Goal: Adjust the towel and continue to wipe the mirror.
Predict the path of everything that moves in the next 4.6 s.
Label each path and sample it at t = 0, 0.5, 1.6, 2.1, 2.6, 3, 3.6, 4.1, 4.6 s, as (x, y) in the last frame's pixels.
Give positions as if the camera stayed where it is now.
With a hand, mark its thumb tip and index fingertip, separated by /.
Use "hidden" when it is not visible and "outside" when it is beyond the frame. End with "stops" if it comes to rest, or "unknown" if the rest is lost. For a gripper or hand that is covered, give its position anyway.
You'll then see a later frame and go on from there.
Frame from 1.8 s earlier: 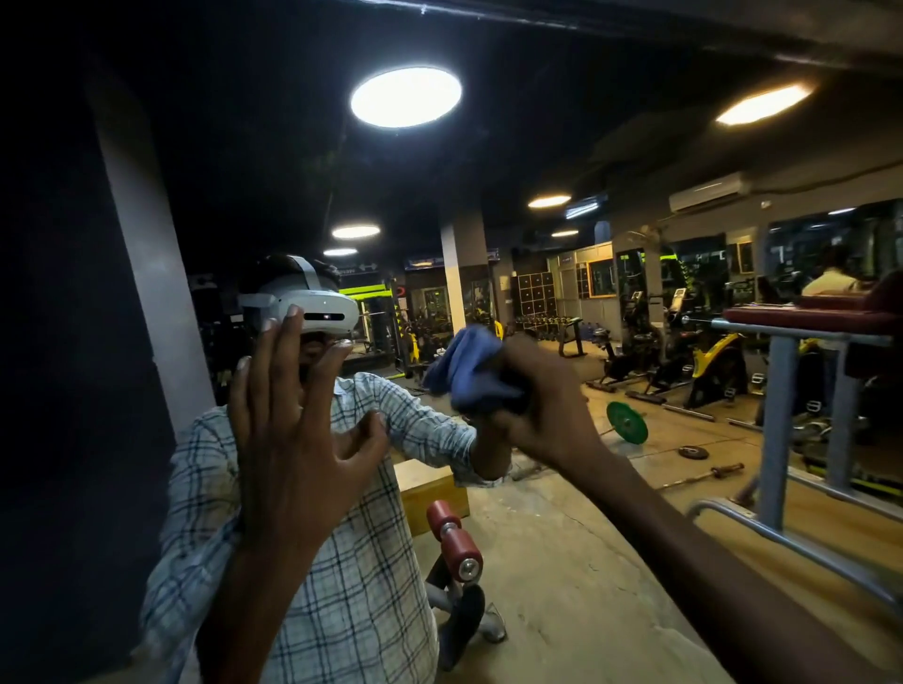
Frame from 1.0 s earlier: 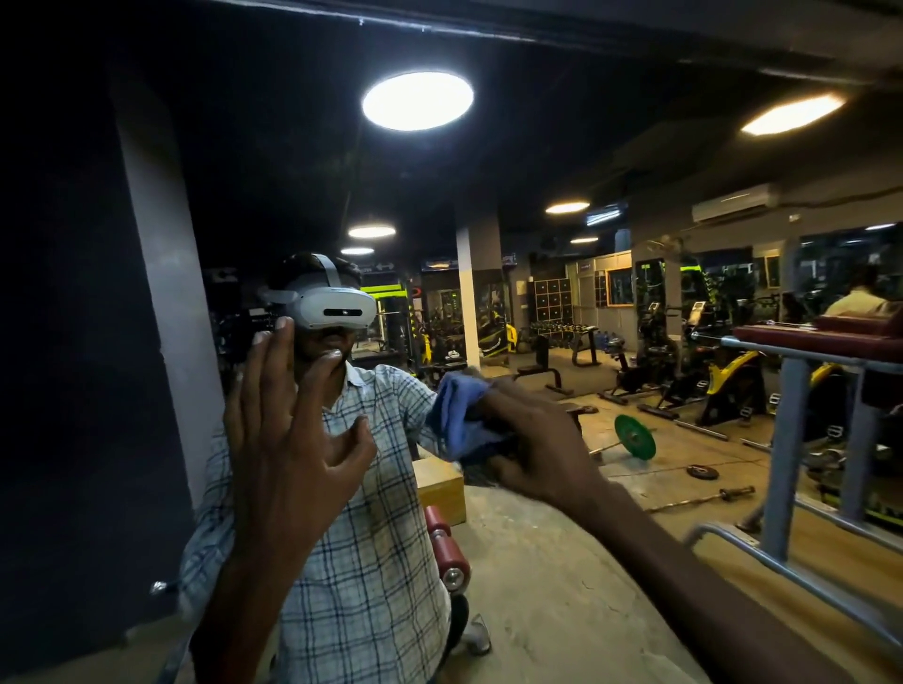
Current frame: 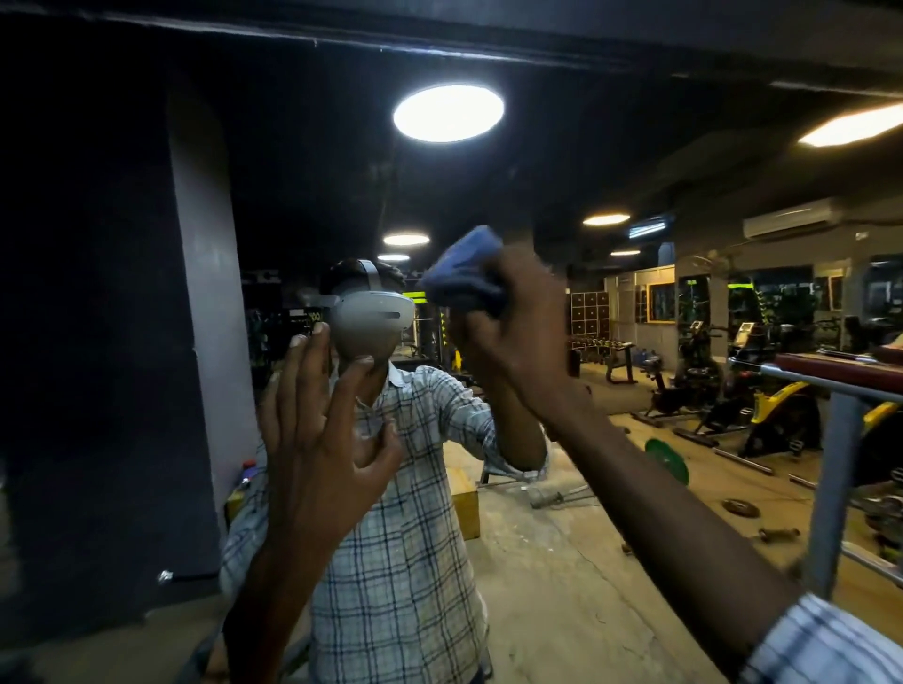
blue towel: (468, 274) (528, 265) (656, 365) (640, 341) (696, 246) (752, 314) (744, 435) (757, 423) (844, 383)
left hand: (391, 422)/(359, 360) (420, 410)/(390, 347) (541, 393)/(510, 337) (571, 386)/(539, 332) (624, 390)/(595, 333) (638, 391)/(615, 337) (667, 397)/(636, 345) (672, 399)/(639, 348) (700, 396)/(669, 348)
right hand: (467, 301)/(472, 273) (533, 290)/(538, 262) (651, 390)/(666, 361) (639, 368)/(647, 335) (699, 266)/(711, 237) (740, 344)/(760, 314) (745, 460)/(749, 433) (756, 447)/(770, 422) (831, 404)/(855, 378)

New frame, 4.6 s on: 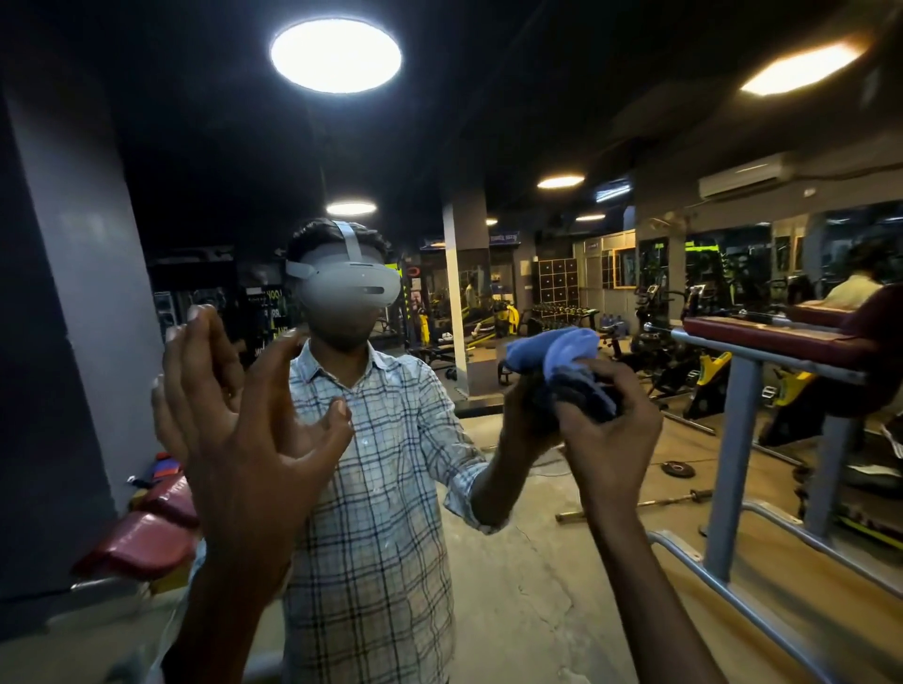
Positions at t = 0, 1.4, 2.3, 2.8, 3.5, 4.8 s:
blue towel: (569, 369) (595, 222) (607, 372) (681, 368) (620, 258) (783, 284)
left hand: (337, 401)/(285, 335) (434, 379)/(386, 314) (509, 382)/(473, 319) (578, 373)/(534, 317) (601, 372)/(558, 308) (700, 366)/(666, 311)
right hand: (556, 397)/(577, 362) (597, 249)/(606, 210) (607, 401)/(612, 370) (679, 398)/(685, 362) (630, 285)/(627, 255) (778, 312)/(793, 282)

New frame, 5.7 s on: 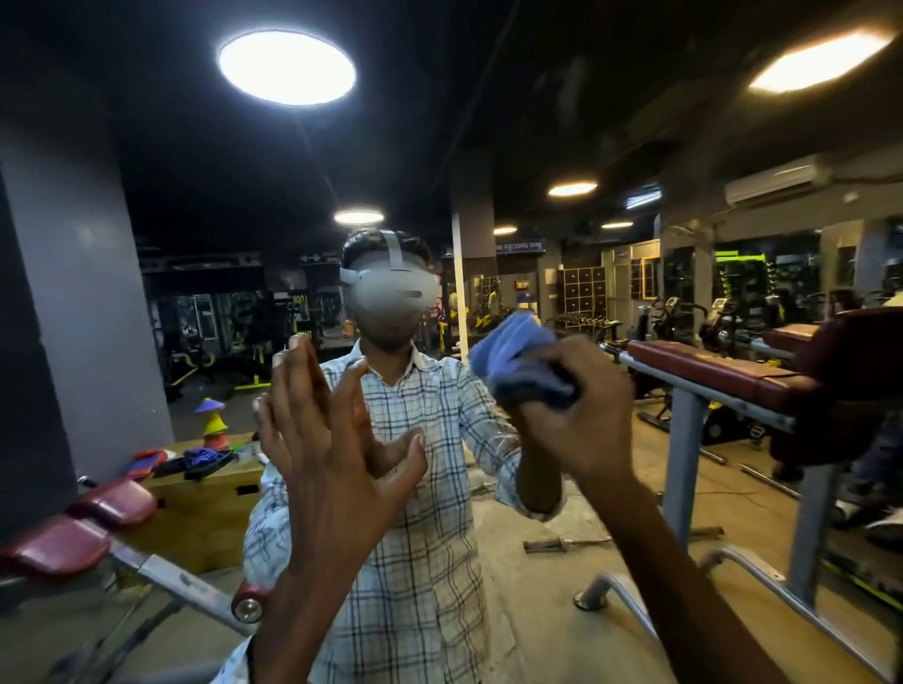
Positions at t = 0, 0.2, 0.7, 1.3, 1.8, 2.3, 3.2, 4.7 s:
blue towel: (521, 362) (493, 337) (535, 237) (600, 373) (631, 402) (723, 288) (703, 246) (787, 252)
left hand: (417, 433)/(356, 366) (428, 428)/(364, 363) (454, 422)/(387, 356) (510, 420)/(464, 355) (528, 411)/(479, 345) (593, 395)/(561, 330) (645, 376)/(617, 313) (775, 364)/(739, 310)
right hand: (520, 391)/(530, 355) (491, 369)/(497, 333) (541, 266)/(543, 227) (599, 397)/(608, 368) (631, 426)/(636, 387) (711, 316)/(739, 279) (712, 272)/(717, 236) (785, 278)/(793, 242)

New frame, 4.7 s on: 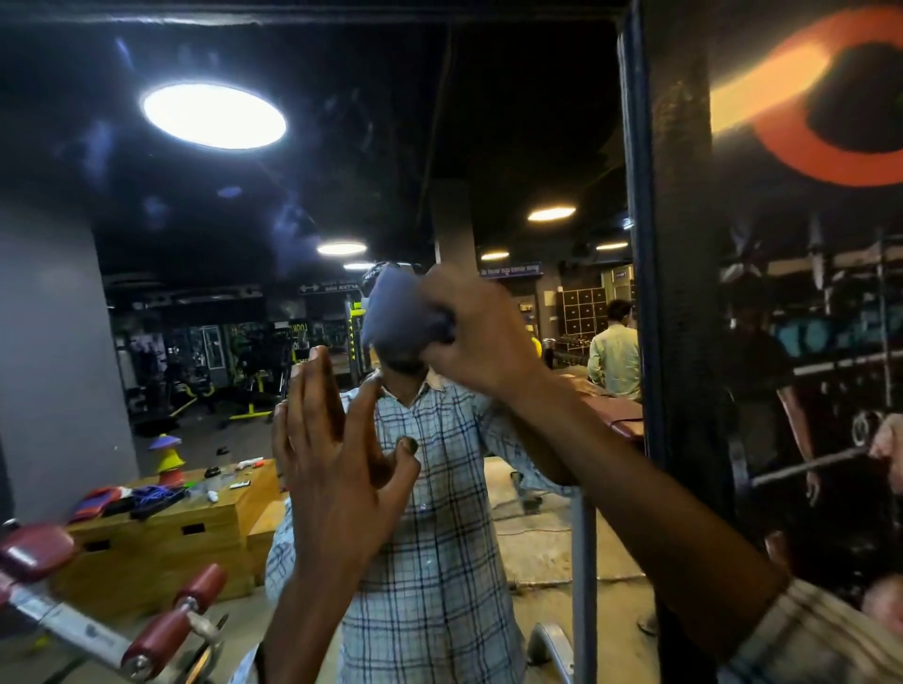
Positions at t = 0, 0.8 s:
blue towel: (405, 315) (576, 393)
left hand: (409, 440)/(373, 378) (462, 457)/(433, 396)
right hand: (413, 343)/(405, 304) (574, 418)/(586, 389)

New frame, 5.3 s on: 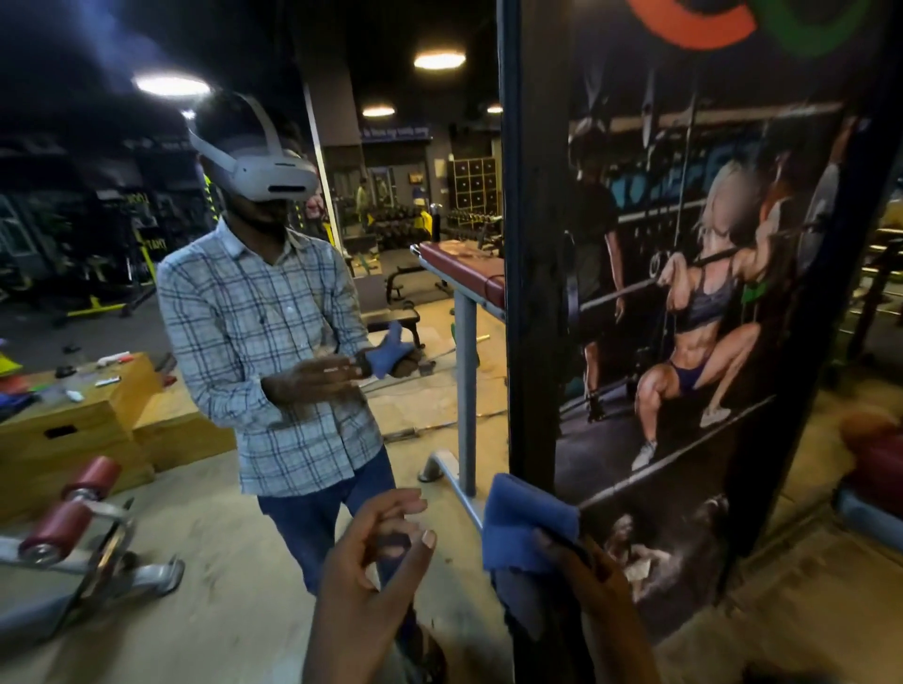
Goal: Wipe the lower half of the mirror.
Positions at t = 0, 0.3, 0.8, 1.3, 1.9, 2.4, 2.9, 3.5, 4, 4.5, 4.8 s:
blue towel: hidden hidden (493, 218) (460, 175) (416, 300) (387, 337) (356, 375) (382, 299) (259, 316) (272, 401) (266, 457)
left hand: (432, 536)/(421, 499) (406, 428)/(374, 378) (364, 346)/(320, 259) (354, 341)/(312, 266) (342, 363)/(294, 294) (331, 372)/(286, 305) (319, 379)/(272, 312) (263, 408)/(210, 344) (235, 432)/(176, 365) (212, 450)/(157, 386) (203, 457)/(145, 392)

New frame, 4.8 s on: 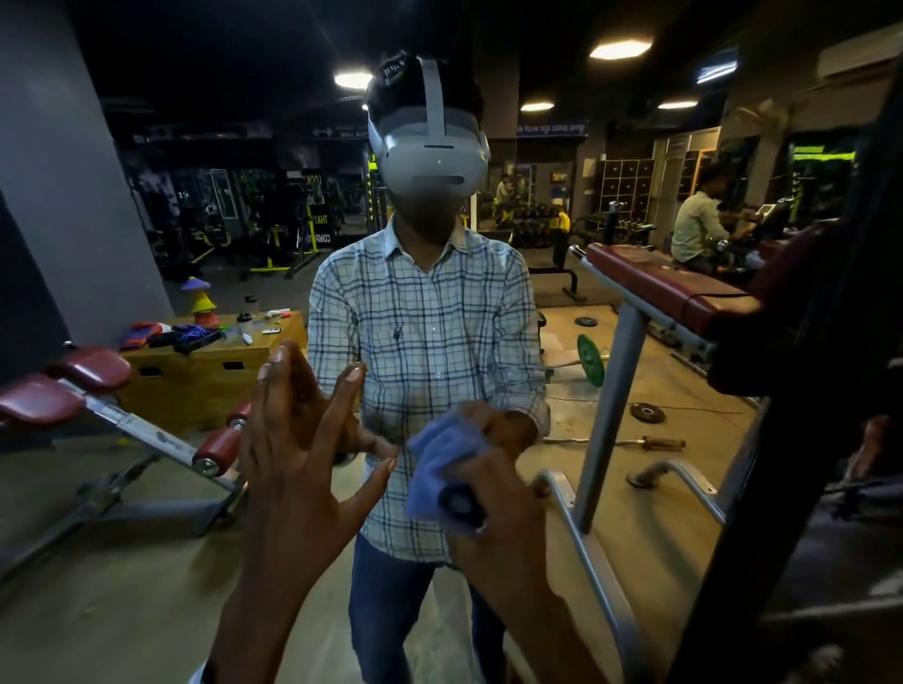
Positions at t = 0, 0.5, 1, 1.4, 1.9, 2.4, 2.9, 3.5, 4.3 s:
blue towel: (449, 474) (412, 447) (466, 286) (406, 266) (291, 352) (228, 391) (299, 311) (183, 361) (184, 326)
left hand: (389, 459)/(346, 372) (319, 483)/(278, 398) (252, 482)/(210, 391) (223, 480)/(189, 390) (205, 482)/(143, 388) (198, 470)/(124, 384) (183, 471)/(109, 383) (147, 469)/(82, 388) (69, 475)/(2, 398)
right hand: (448, 494)/(447, 466) (409, 468)/(419, 439) (463, 309)/(485, 287) (395, 284)/(433, 264) (281, 374)/(302, 346) (237, 410)/(225, 381) (286, 330)/(312, 316) (180, 379)/(199, 354) (176, 341)/(193, 330)

